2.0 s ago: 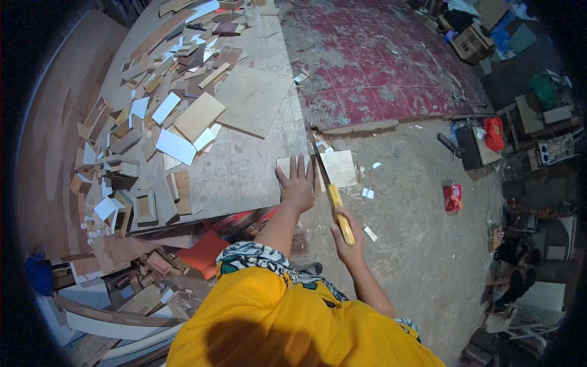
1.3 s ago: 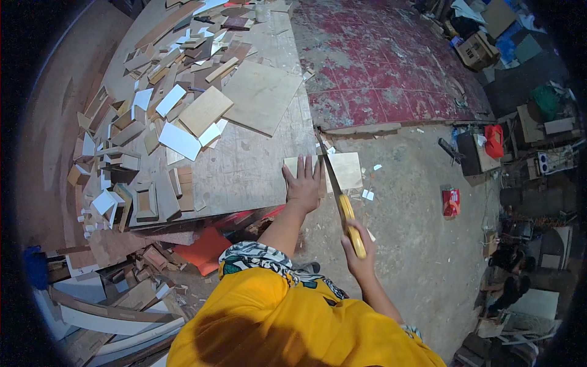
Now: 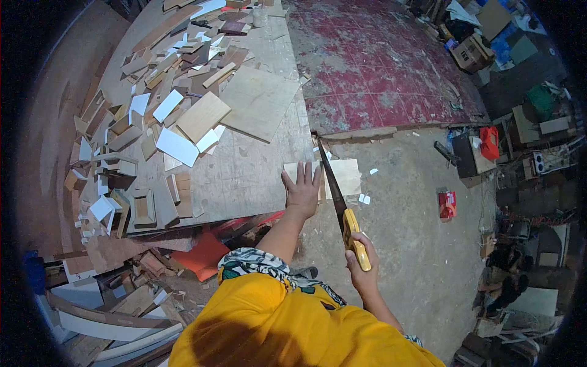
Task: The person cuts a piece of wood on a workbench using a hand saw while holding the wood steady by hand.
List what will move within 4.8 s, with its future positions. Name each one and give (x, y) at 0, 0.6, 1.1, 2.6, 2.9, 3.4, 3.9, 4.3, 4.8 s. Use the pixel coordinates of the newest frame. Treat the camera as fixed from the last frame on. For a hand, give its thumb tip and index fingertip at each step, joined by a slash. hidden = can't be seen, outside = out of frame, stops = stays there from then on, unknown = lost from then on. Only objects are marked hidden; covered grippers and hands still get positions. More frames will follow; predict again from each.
hand saw with yellow handle: (345, 211) (347, 205) (343, 210) (332, 183) (332, 182) (330, 187) (328, 182) (325, 185) (332, 184)
left hand: (313, 201)/(316, 168) (315, 200)/(317, 166) (318, 200)/(314, 164) (308, 179)/(304, 158) (315, 188)/(310, 160) (315, 195)/(312, 165) (311, 190)/(308, 164) (304, 186)/(304, 161) (308, 182)/(307, 159)
right hand: (343, 245)/(349, 228) (349, 243)/(355, 227) (344, 243)/(350, 226) (330, 217)/(336, 199) (330, 215)/(336, 198) (326, 223)/(334, 206) (324, 229)/(331, 201) (319, 228)/(325, 200) (330, 218)/(337, 200)

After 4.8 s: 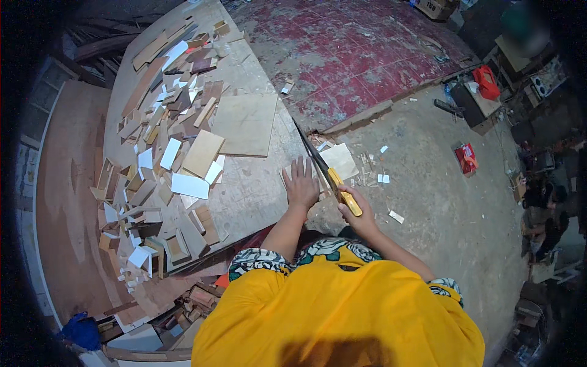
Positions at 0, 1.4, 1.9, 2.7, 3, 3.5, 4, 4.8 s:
hand saw with yellow handle: (331, 175) (328, 171) (332, 171) (324, 164) (336, 179) (323, 161) (342, 177) (325, 173)
right hand: (339, 207)/(341, 189) (338, 199)/(338, 182) (344, 198)/(345, 180) (333, 190)/(333, 176) (348, 210)/(349, 194) (334, 186)/(333, 171) (357, 205)/(357, 189) (332, 205)/(331, 190)

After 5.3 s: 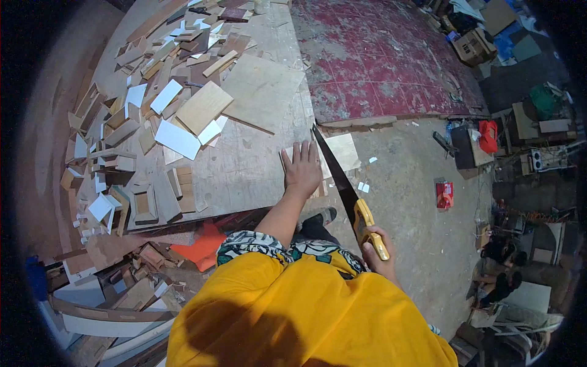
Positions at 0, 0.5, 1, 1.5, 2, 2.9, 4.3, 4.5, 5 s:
hand saw with yellow handle: (355, 203) (361, 206) (350, 202) (356, 214) (359, 217) (354, 202) (361, 211) stops
small pale plywood board: (321, 159) (324, 165) (323, 165) (327, 173) (326, 173) (326, 167) hidden (326, 166) (324, 171)
left hand: (318, 163)/(310, 144) (319, 170)/(315, 149) (319, 168)/(314, 148) (322, 177)/(319, 155) (321, 178)/(318, 155) (320, 172)/(316, 151) unknown
right hand: (363, 245)/(367, 231) (367, 251)/(372, 235) (354, 246)/(359, 230) (360, 254)/(365, 238) (363, 257)/(367, 242) (363, 240)/(366, 223) (368, 251)/(373, 236) (373, 244)/(376, 229) (372, 246)/(375, 230)

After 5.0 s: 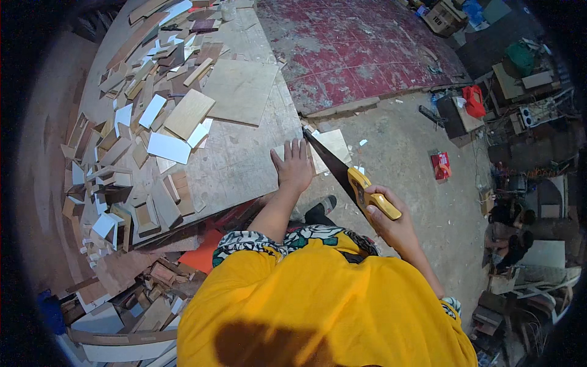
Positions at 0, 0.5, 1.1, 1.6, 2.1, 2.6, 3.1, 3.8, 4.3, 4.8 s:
hand saw with yellow handle: (353, 176) (355, 191) (350, 207) (353, 207) (345, 208) (327, 203) (312, 209) (310, 208) (316, 202) (313, 204)
small pale plywood board: (313, 155) (314, 155) (316, 159) (316, 162) (304, 157) (303, 156) (295, 155) (290, 155) (295, 155) (296, 155)
left hand: (309, 160)/(300, 141) (309, 161)/(302, 141) (309, 165)/(306, 143) (307, 169)/(306, 147) (298, 161)/(292, 141) (290, 162)/(286, 144) (283, 165)/(278, 145) (276, 164)/(271, 146) (285, 162)/(278, 144) (286, 162)/(280, 141)
right hand: (369, 212)/(369, 196) (367, 231)/(369, 215) (353, 249)/(358, 233) (353, 249)/(358, 232) (347, 258)/(352, 245) (334, 243)/(340, 225) (317, 252)/(322, 246) stops

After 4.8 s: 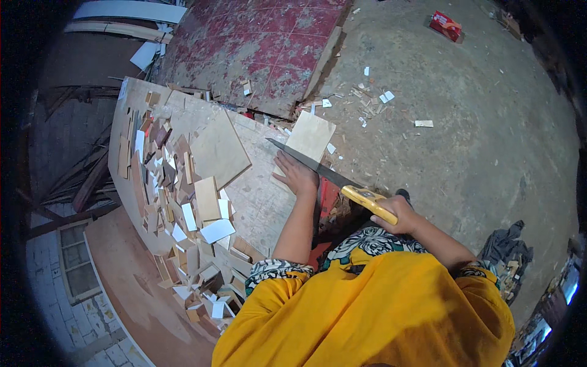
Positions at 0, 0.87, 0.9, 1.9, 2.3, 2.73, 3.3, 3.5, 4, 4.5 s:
hand saw with yellow handle: (340, 184) (320, 173) (316, 170) (334, 179) (303, 163) (304, 166) (304, 176) (307, 175) (329, 186) (328, 184)
left hand: (302, 163)/(282, 153) (300, 167)/(281, 158) (300, 167)/(282, 158) (302, 168)/(281, 157) (304, 167)/(277, 154) (316, 179)/(282, 159) (308, 181)/(281, 168) (311, 180)/(282, 167) (314, 185)/(282, 166) (318, 186)/(283, 168)
right hand: (375, 220)/(378, 213) (357, 207)/(357, 200) (353, 204)/(353, 198) (364, 210)/(361, 202) (336, 196)/(335, 188) (336, 199)/(338, 193) (337, 210)/(340, 204) (339, 207)/(344, 202) (361, 219)/(360, 211) (364, 216)/(365, 209)

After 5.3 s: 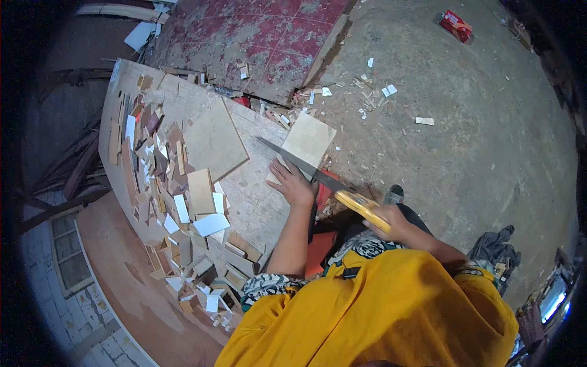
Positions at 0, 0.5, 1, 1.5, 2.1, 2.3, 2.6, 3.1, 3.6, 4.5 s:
left hand: (317, 182)/(283, 159) (315, 183)/(285, 159) (312, 180)/(283, 157) (312, 174)/(282, 156) (313, 171)/(283, 155) stops
right hand: (366, 225)/(368, 220) (368, 227)/(366, 218) (362, 234)/(364, 226) (363, 234)/(368, 227) (354, 234)/(362, 229) (354, 234)/(360, 229) (357, 233)/(359, 226) (355, 236)/(360, 224) (356, 225)/(362, 219) (351, 218)/(353, 212)

